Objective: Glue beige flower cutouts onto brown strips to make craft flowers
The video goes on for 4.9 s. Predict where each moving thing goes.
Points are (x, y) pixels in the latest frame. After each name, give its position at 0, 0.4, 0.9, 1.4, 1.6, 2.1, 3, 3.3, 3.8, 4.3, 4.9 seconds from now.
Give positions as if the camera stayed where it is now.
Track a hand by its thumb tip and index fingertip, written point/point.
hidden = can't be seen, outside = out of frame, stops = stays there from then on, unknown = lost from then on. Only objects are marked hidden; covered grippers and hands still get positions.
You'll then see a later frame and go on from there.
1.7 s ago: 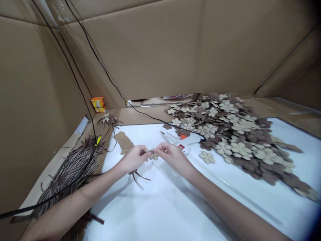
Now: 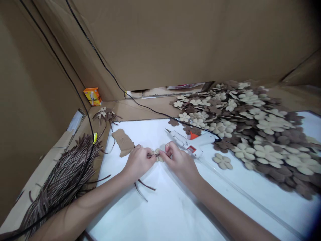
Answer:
beige flower with brown strip tails: (157, 155) (158, 154) (157, 155) (157, 154) (157, 153) (155, 150) (161, 156) (159, 153) (154, 150) (151, 146) (127, 135)
left hand: (155, 155)/(154, 161) (155, 156)/(154, 162) (153, 155)/(148, 165) (153, 156)/(149, 166) (153, 154)/(148, 164) (156, 154)/(156, 145) (164, 157)/(159, 160) (157, 153)/(158, 156) (159, 148)/(153, 153) (160, 144)/(153, 150) (129, 130)/(132, 138)
right hand: (162, 151)/(167, 153) (161, 153)/(167, 155) (162, 155)/(164, 157) (161, 153)/(167, 156) (161, 153)/(169, 156) (161, 153)/(168, 155) (164, 152)/(164, 154) (168, 148)/(164, 153) (164, 154)/(163, 157) (166, 162)/(171, 177) (179, 159)/(177, 172)

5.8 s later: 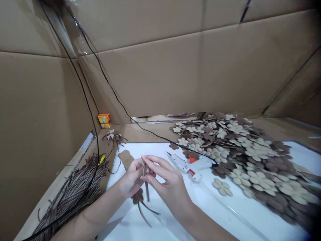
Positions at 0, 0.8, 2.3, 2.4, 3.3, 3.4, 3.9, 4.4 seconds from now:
beige flower with brown strip tails: (145, 169) (155, 172) (124, 160) (123, 160) (152, 162) (152, 160) (134, 170) (151, 158)
left hand: (149, 165)/(149, 169) (154, 170)/(158, 175) (130, 153)/(139, 156) (132, 156)/(142, 153) (152, 159)/(148, 159) (150, 157)/(148, 159) (140, 165)/(139, 176) (145, 155)/(153, 156)
right hand: (146, 174)/(141, 158) (172, 161)/(171, 168) unknown

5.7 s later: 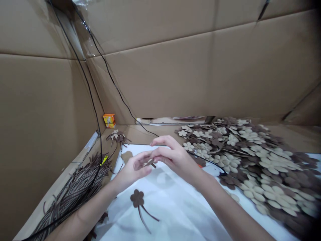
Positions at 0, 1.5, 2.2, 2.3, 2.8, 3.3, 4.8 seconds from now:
left hand: (150, 164)/(159, 156) (154, 163)/(155, 174) (149, 160)/(148, 174) (148, 160)/(147, 174) (146, 161)/(140, 174) (147, 160)/(142, 174) (142, 153)/(155, 161)
right hand: (155, 155)/(151, 159) (151, 152)/(158, 159) (151, 152)/(156, 159) (151, 152)/(154, 158) (151, 153)/(153, 161) (152, 153)/(156, 162) (152, 153)/(156, 161)

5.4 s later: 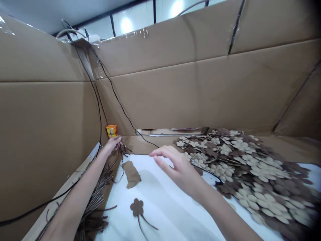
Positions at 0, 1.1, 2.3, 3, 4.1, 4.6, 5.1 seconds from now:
beige flower with brown strip tails: (120, 143) (117, 150) stops
left hand: (123, 137)/(123, 138) (159, 195)/(156, 200) (159, 195)/(166, 196) (131, 160)/(151, 162) unknown
right hand: (156, 159)/(151, 160) (161, 205)/(152, 201) (190, 204)/(182, 187) (199, 232)/(195, 239) unknown

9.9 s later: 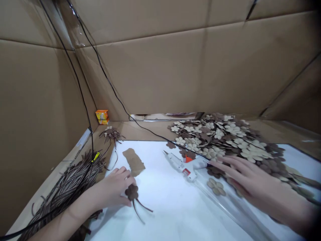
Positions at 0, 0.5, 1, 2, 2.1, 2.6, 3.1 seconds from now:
white hot glue gun: (185, 167) (183, 167) (208, 132) (210, 155) (208, 165) (192, 176) (189, 186)
left hand: (132, 202)/(133, 188) (131, 195)/(140, 185) (164, 172)/(167, 165) (157, 167)/(155, 173) (153, 167)/(152, 173) (154, 181)/(164, 171) (155, 182)/(164, 170)

